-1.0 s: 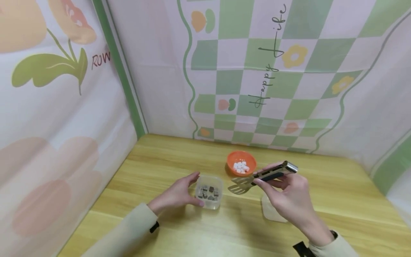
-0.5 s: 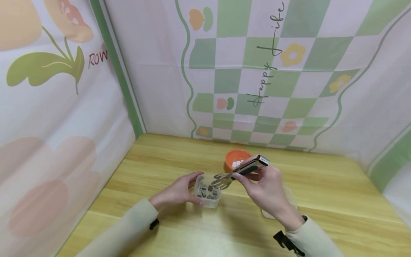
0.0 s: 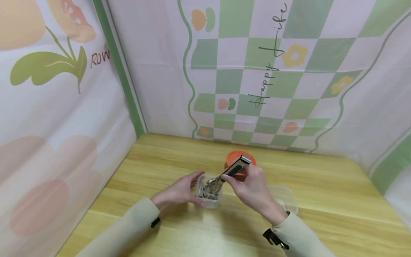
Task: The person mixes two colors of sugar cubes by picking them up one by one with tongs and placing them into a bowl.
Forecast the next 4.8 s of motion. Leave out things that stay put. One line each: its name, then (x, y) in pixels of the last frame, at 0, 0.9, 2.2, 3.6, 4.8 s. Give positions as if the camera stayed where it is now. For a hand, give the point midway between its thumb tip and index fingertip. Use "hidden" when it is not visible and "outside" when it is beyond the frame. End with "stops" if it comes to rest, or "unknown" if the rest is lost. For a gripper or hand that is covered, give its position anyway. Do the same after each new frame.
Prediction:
metal tongs with black grips: (227, 175) (221, 177) (229, 174) (261, 142) (257, 142)
brown sugar cube: hidden hidden (208, 190) (238, 157) (240, 163)
right hand: (233, 174) (228, 175) (235, 171) (268, 139) (265, 138)

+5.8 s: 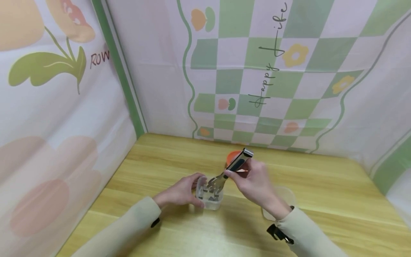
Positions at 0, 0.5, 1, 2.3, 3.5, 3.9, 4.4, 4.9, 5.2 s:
metal tongs with black grips: (230, 171) (223, 177) (222, 177) (222, 176) (257, 145) (256, 146) (257, 146) (256, 149) (249, 154)
brown sugar cube: hidden hidden hidden (205, 195) (236, 161) (240, 164) hidden hidden hidden
right hand: (235, 169) (229, 175) (227, 175) (228, 173) (263, 141) (262, 142) (264, 142) (262, 146) (255, 152)

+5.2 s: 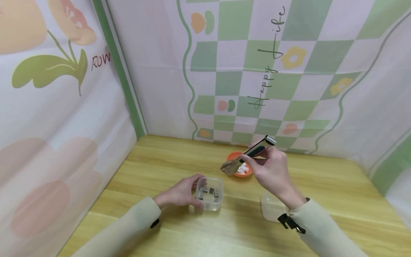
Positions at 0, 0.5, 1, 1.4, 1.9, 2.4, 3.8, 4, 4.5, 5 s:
metal tongs with black grips: (249, 155) (237, 165) (225, 175) (220, 180) (219, 181) (219, 180) (255, 148) (254, 148) stops
brown sugar cube: hidden hidden hidden hidden hidden (205, 197) (237, 165) (238, 170) stops
right hand: (254, 153) (242, 165) (230, 175) (225, 180) (223, 182) (224, 180) (262, 144) (261, 144) stops

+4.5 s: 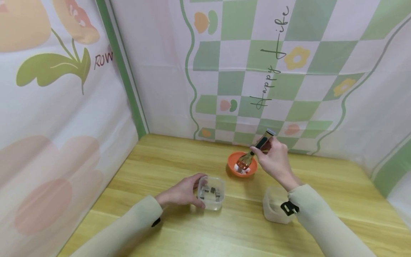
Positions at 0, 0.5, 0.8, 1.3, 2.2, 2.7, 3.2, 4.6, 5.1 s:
metal tongs with black grips: (256, 149) (255, 151) (250, 155) (232, 169) (222, 180) (219, 181) (222, 180) (266, 148) (264, 147)
brown sugar cube: hidden hidden hidden hidden hidden hidden (205, 195) (239, 161) (242, 163)
right hand: (262, 145) (261, 147) (256, 152) (236, 168) (225, 180) (223, 181) (227, 179) (272, 146) (271, 145)

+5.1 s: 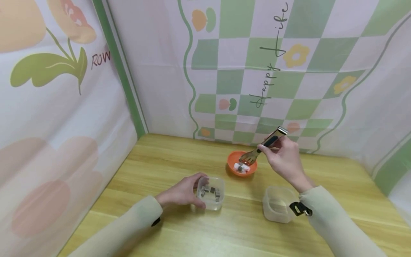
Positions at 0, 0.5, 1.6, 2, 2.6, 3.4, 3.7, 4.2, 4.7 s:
metal tongs with black grips: (263, 146) (260, 149) (255, 155) (248, 160) (228, 173) (218, 180) (218, 181) (218, 181) (227, 177)
right hand: (270, 144) (268, 147) (259, 153) (251, 158) (234, 171) (224, 180) (223, 180) (224, 180) (232, 177)

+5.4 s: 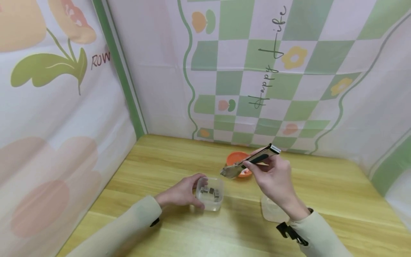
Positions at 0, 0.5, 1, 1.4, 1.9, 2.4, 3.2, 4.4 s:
metal tongs with black grips: (250, 161) (262, 150) (260, 149) (260, 150) (264, 150) (257, 155) (230, 171) (216, 177)
brown sugar cube: (223, 173) (238, 165) (238, 165) (238, 165) (238, 165) hidden hidden hidden
right hand: (255, 160) (269, 147) (268, 146) (267, 146) (270, 146) (260, 154) (235, 169) (221, 175)

